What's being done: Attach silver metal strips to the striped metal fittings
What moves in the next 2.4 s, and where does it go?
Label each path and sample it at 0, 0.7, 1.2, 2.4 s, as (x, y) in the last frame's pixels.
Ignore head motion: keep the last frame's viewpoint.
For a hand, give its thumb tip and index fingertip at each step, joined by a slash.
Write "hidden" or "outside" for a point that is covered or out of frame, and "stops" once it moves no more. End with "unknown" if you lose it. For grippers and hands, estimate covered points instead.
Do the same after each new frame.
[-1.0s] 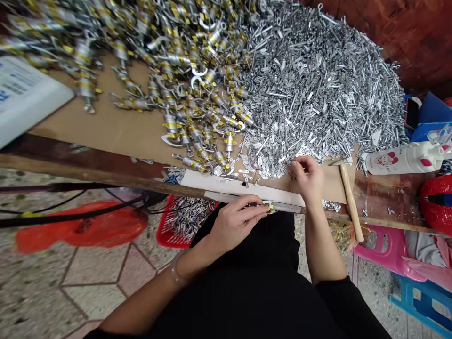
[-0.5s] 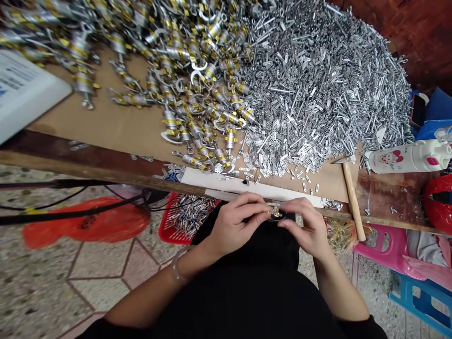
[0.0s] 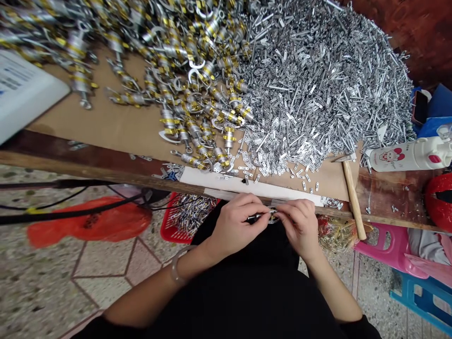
wooden-handled hammer: (352, 193) (352, 193) (352, 193) (359, 203)
left hand: (266, 210)/(270, 213) (268, 211)/(275, 205) (268, 212)/(271, 210) (268, 212)/(271, 213)
right hand: (278, 211)/(276, 210) (299, 180)/(300, 178) (281, 204)/(273, 200) (342, 170)/(349, 173)

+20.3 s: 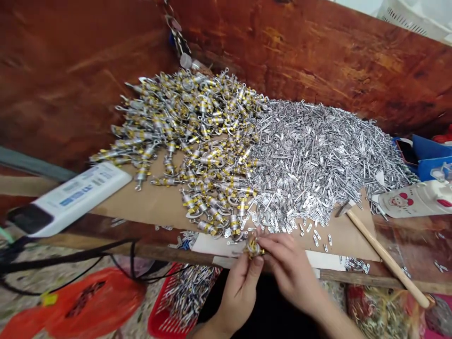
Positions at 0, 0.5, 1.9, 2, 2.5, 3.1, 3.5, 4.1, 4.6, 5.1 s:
wooden-handled hammer: (381, 252) (381, 252) (381, 252) (381, 252) (381, 252) (381, 252) (381, 252) (381, 252) (356, 301) (362, 308)
yellow-striped metal fitting: (254, 248) (262, 276) (288, 284) (288, 289) (288, 287) (290, 279) stops
left hand: (259, 254)/(265, 234) (252, 283)/(266, 260) (281, 285)/(289, 283) (281, 289)/(291, 289) (282, 293)/(288, 279) (286, 283)/(289, 274) (284, 284)/(287, 280) stops
right hand: (267, 256)/(252, 244) (307, 220)/(300, 210) (302, 289)/(293, 287) (302, 289)/(291, 284) (297, 278)/(291, 282) (292, 238)/(292, 244) (292, 274)/(287, 278) (326, 233)/(326, 231) (331, 280)/(320, 267) (330, 274)/(322, 263)

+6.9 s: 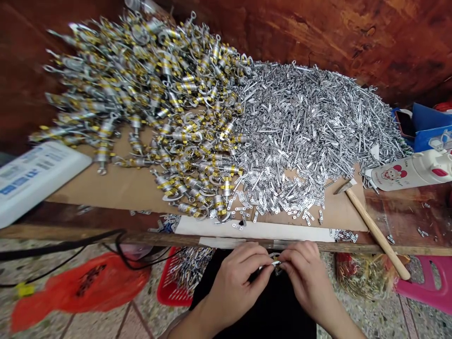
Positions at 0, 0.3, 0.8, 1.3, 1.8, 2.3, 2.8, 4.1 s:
wooden-handled hammer: (371, 226) (371, 226) (371, 226) (371, 226) (374, 230) (332, 281) (375, 235) (368, 232)
yellow-striped metal fitting: (275, 262) (279, 257) (281, 253) (278, 255) (280, 253) (280, 256) (282, 261) (277, 261)
left hand: (270, 263)/(275, 267) (275, 264)/(280, 252) (276, 257)/(280, 247) (274, 257)/(277, 256) (275, 256)/(277, 257) (275, 258)/(279, 256) (272, 262)/(281, 263) (271, 254)/(275, 260)
right hand: (285, 260)/(279, 263) (285, 248)/(282, 253) (293, 209)/(293, 213) (280, 247)/(274, 250) (353, 198)/(353, 197) (298, 267)/(289, 248) (351, 201)/(352, 191) (287, 261)/(283, 261)

